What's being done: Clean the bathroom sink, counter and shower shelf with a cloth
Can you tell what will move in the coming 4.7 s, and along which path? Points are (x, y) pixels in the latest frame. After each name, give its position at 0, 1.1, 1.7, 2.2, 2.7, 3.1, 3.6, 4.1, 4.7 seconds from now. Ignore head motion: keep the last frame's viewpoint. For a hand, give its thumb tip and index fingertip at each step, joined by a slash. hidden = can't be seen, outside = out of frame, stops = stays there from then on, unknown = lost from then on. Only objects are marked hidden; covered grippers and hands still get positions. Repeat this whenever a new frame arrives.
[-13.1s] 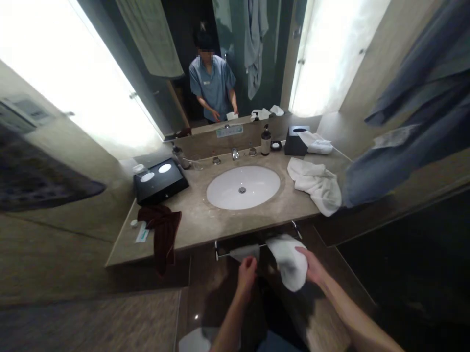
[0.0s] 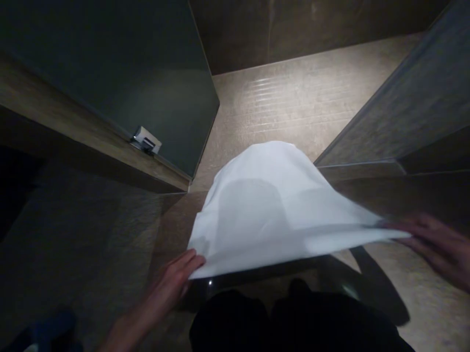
white monogrammed bath mat: (275, 213) (259, 203) (260, 203) (265, 216) (265, 214) (263, 213) stops
left hand: (186, 277)/(207, 262) (206, 199)/(204, 194) (205, 205)/(201, 205) (214, 217)/(209, 212) (219, 202)/(223, 204) (218, 202)/(219, 204) (215, 200)/(216, 198) (210, 209)/(200, 205) (222, 234)/(215, 223)
right hand: (382, 249)/(370, 240) (299, 189)/(300, 189) (298, 191)/(304, 191) (303, 211)/(311, 214) (303, 211)/(311, 217) (303, 211)/(310, 217) (303, 211)/(308, 216) (304, 211)/(309, 216) (283, 223)/(289, 209)

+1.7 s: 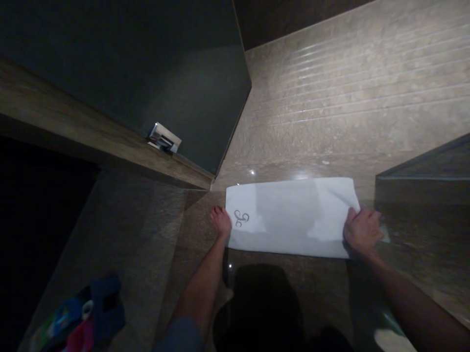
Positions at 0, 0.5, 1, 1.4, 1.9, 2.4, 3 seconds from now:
white monogrammed bath mat: (291, 217) (295, 234) (295, 230) (294, 229) (292, 229) stops
left hand: (225, 208)/(222, 206) (234, 223)/(229, 216) (241, 206)/(244, 209) (239, 206)/(240, 209) (236, 204)/(237, 201) (230, 213)/(221, 206) (241, 244)/(234, 230)
right hand: (350, 210)/(359, 210) (355, 240)/(367, 245) (354, 239)/(365, 247) (354, 239)/(363, 246) (354, 240)/(361, 245) (355, 239)/(362, 245) (321, 250)/(333, 235)

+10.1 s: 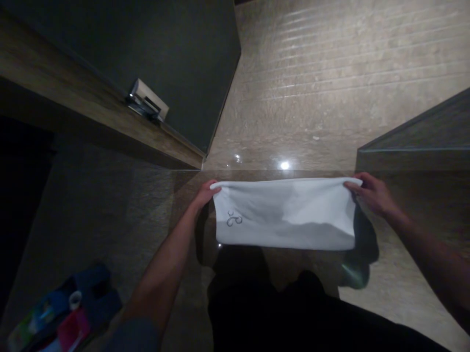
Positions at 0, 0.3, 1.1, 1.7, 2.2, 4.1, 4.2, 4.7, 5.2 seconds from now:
white monogrammed bath mat: (285, 213) (282, 209) (275, 207) (277, 211) (280, 213) hidden hidden hidden hidden
left hand: (222, 189)/(220, 188) (223, 189)/(222, 193) (249, 195)/(242, 183) (226, 213)/(222, 215) unknown
right hand: (343, 182)/(347, 184) (336, 197)/(342, 196) (311, 186)/(318, 174) (334, 226)/(339, 230) (322, 232)/(327, 219) unknown

